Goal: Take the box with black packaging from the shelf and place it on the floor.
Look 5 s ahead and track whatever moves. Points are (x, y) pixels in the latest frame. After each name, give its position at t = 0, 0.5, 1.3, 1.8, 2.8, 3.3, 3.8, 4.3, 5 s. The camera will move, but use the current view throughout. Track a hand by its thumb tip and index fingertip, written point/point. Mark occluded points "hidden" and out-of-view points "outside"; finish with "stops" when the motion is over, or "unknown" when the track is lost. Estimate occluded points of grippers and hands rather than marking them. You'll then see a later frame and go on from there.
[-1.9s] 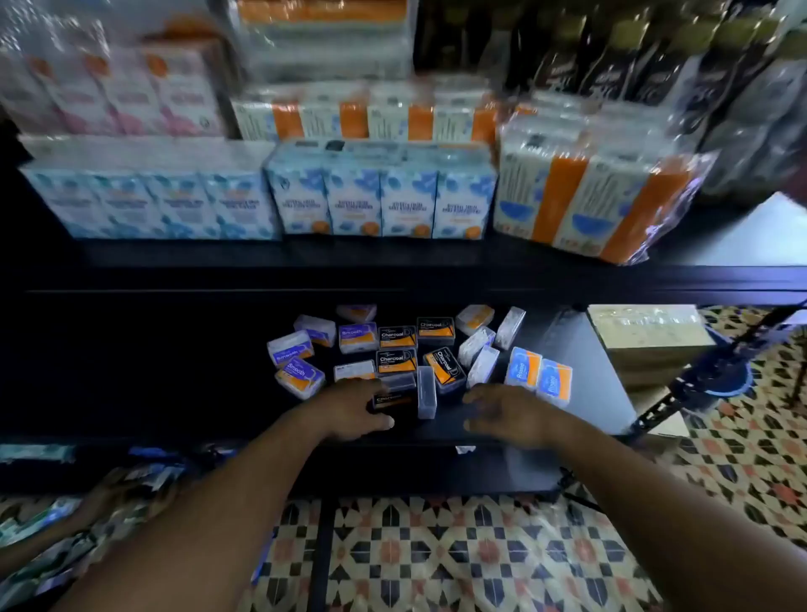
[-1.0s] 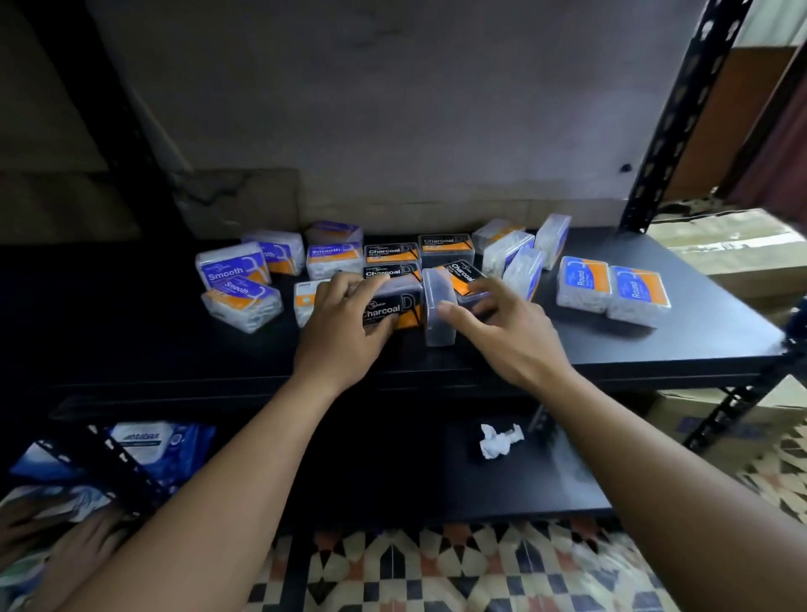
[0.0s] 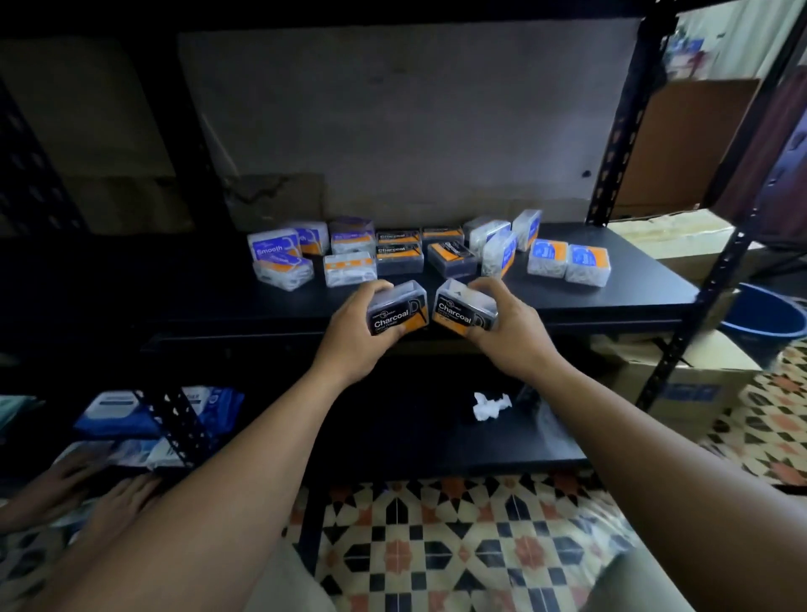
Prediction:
black Charcoal floss box: (398, 309) (402, 460) (405, 548) stops
black Charcoal floss box: (464, 309) (466, 471) (460, 548) stops
black Charcoal floss box: (400, 259) (400, 259) (400, 259) (400, 259) (405, 256) (405, 261) (409, 275) (402, 402) (414, 585)
black Charcoal floss box: (451, 259) (451, 259) (451, 259) (451, 259) (451, 259) (445, 245) (463, 273) (483, 393) (468, 589)
left hand: (405, 328)/(392, 291) (402, 476)/(402, 432) (402, 504)/(395, 476) (444, 411)/(435, 384) (416, 268)/(400, 246) (412, 255)/(390, 249) (411, 286)/(413, 252) (395, 412)/(403, 379) (413, 580)/(416, 556)
right hand: (471, 332)/(470, 293) (479, 485)/(468, 446) (469, 503)/(466, 476) (465, 410)/(467, 391) (461, 267)/(470, 249) (439, 254)/(461, 246) (472, 294)/(467, 252) (486, 417)/(486, 370) (473, 588)/(467, 558)

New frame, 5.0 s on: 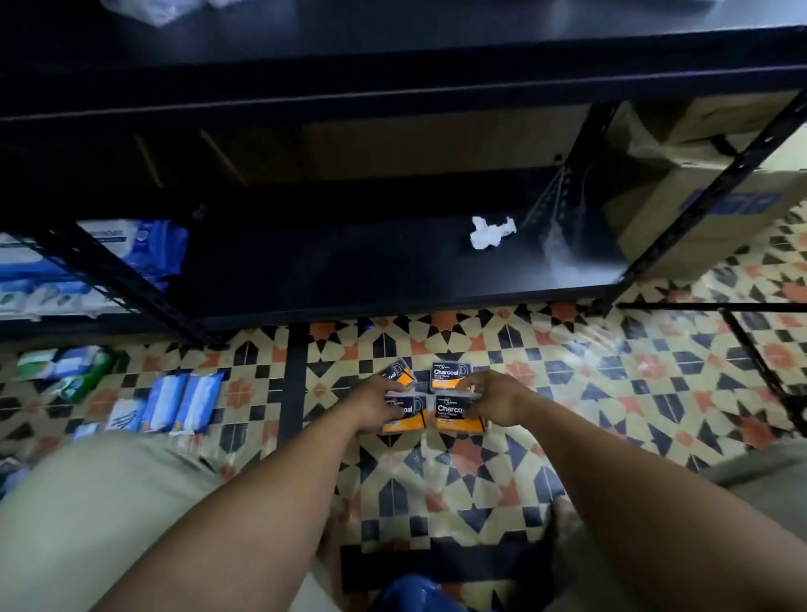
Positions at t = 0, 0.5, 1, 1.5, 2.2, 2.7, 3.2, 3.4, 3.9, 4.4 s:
black Charcoal floss box: outside outside outside outside outside outside outside outside (403, 294) (403, 396)
black Charcoal floss box: outside outside outside outside outside outside outside outside (494, 303) (455, 387)
left hand: (403, 410)/(405, 388) (405, 354)/(397, 332) (402, 137)/(388, 90) outside outside outside outside (352, 33)/outside (401, 311)/(401, 263) (393, 380)/(373, 347)
right hand: (465, 414)/(459, 387) (455, 358)/(456, 334) (467, 147)/(469, 112) (426, 3)/outside outside outside outside (483, 33)/outside (492, 327)/(492, 273) (464, 388)/(473, 347)

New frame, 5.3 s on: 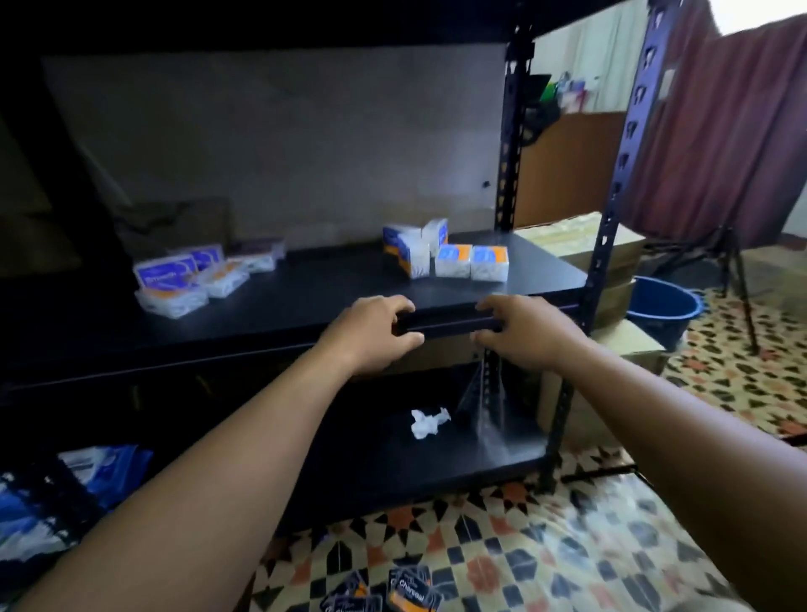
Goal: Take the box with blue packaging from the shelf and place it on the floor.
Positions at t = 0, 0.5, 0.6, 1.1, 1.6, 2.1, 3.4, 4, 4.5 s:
blue Round floss box: (414, 255) (413, 257) (414, 256) (419, 256) (414, 262) (463, 379) (470, 569) stops
blue Round floss box: (489, 262) (489, 261) (488, 261) (496, 255) (505, 257) (525, 414) (533, 568) stops
left hand: (424, 335)/(413, 308) (407, 277)/(398, 239) (408, 275)/(399, 232) (421, 267)/(411, 236) (415, 277)/(415, 241) (459, 399)/(466, 356) (473, 395)/(468, 373) (417, 284)/(411, 272) (403, 253)/(401, 219)
right hand: (470, 334)/(477, 303) (478, 269)/(497, 245) (474, 266)/(501, 238) (479, 256)/(505, 224) (485, 276)/(518, 224) (523, 443)/(524, 374) (491, 398)/(495, 378) (456, 283)/(474, 258) (438, 250)/(458, 248)

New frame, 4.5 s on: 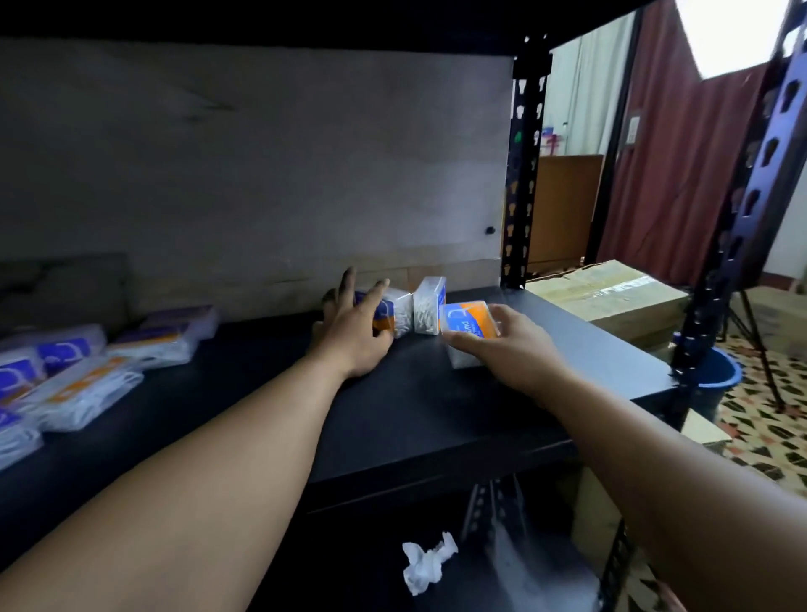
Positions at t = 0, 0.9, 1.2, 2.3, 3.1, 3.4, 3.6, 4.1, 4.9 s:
blue Round floss box: (390, 312) (396, 325) (404, 348) outside outside stops
blue Round floss box: (468, 331) (471, 329) (471, 339) outside outside stops
left hand: (387, 328)/(383, 279) (398, 341)/(392, 302) (406, 371)/(398, 323) outside outside outside outside/(486, 540) (404, 425)/(395, 390) (396, 314)/(381, 276)
right hand: (445, 332)/(470, 325) (477, 346)/(469, 299) (481, 361)/(471, 310) outside outside outside (534, 599)/(527, 521) (428, 422)/(432, 378) (423, 333)/(428, 270)

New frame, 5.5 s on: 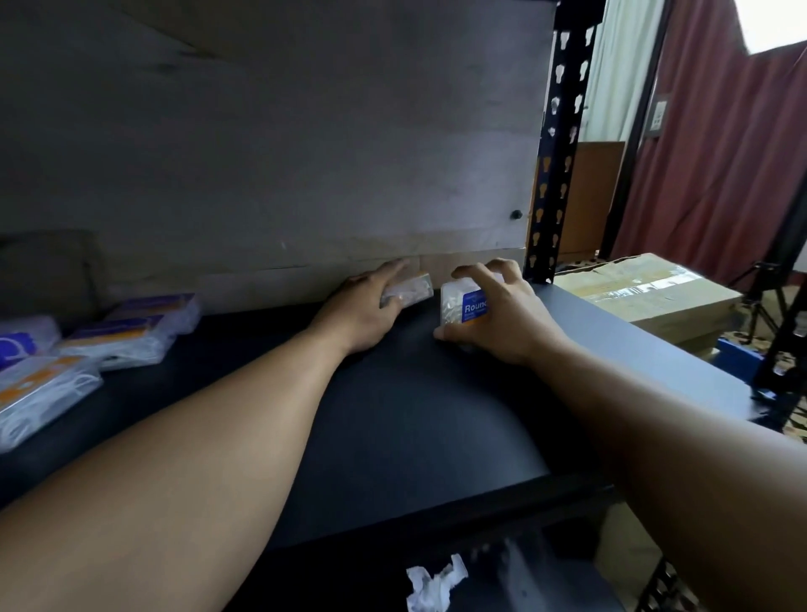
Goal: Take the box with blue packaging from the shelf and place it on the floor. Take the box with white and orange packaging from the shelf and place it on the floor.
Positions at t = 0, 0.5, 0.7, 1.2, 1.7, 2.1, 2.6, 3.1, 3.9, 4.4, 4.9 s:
blue Round floss box: (407, 291) (397, 291) (395, 299) (404, 379) hidden outside outside outside hidden hidden hidden
blue Round floss box: (464, 304) (462, 304) (467, 305) (523, 381) outside outside outside outside hidden hidden hidden
white and orange floss box: (42, 397) (42, 397) (42, 397) (42, 397) (42, 397) (42, 397) (42, 397) (42, 397) (42, 397) (42, 397) (27, 387)
left hand: (398, 294)/(404, 260) (400, 317)/(393, 270) (397, 321)/(399, 272) (409, 390)/(402, 322) outside outside outside outside outside outside outside
right hand: (434, 335)/(455, 274) (444, 325)/(460, 270) (445, 326)/(464, 270) (487, 393)/(511, 318) outside/(702, 547) outside outside outside outside outside/(5, 446) outside/(102, 351)

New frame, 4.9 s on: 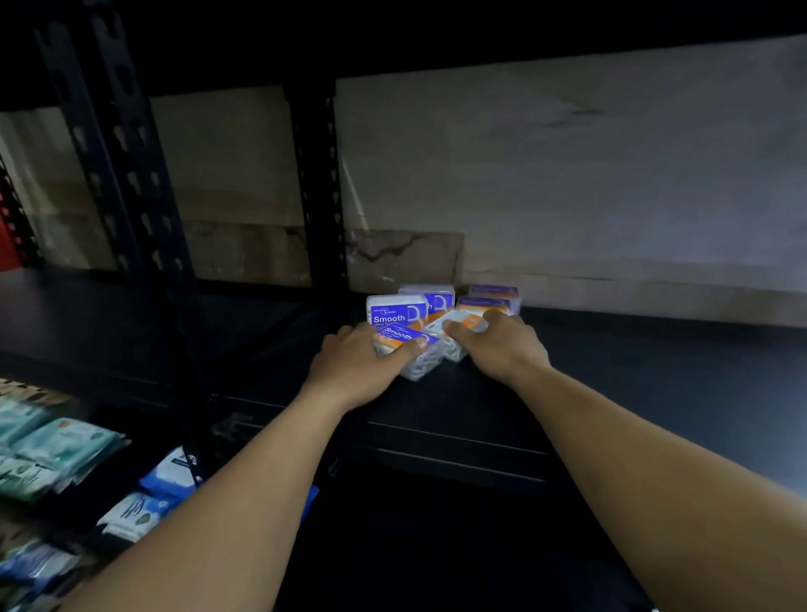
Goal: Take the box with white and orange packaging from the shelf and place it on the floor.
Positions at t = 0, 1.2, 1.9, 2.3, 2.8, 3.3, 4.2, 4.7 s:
purple Smooth floss box: (410, 352) (412, 600) outside outside outside hidden hidden hidden
white and orange floss box: (456, 329) (510, 608) outside outside outside hidden hidden hidden
purple Smooth floss box: (485, 307) (485, 307) (485, 307) (485, 307) (485, 307) (485, 307) (483, 315) (477, 321)
left hand: (423, 342)/(389, 346) (429, 609)/(406, 510) outside outside outside (435, 490)/(424, 409) (402, 331)/(388, 277) (406, 331)/(395, 292)
right hand: (448, 321)/(484, 317) outside/(515, 529) outside outside outside (471, 510)/(458, 436) (488, 332)/(497, 306) (485, 314)/(496, 311)

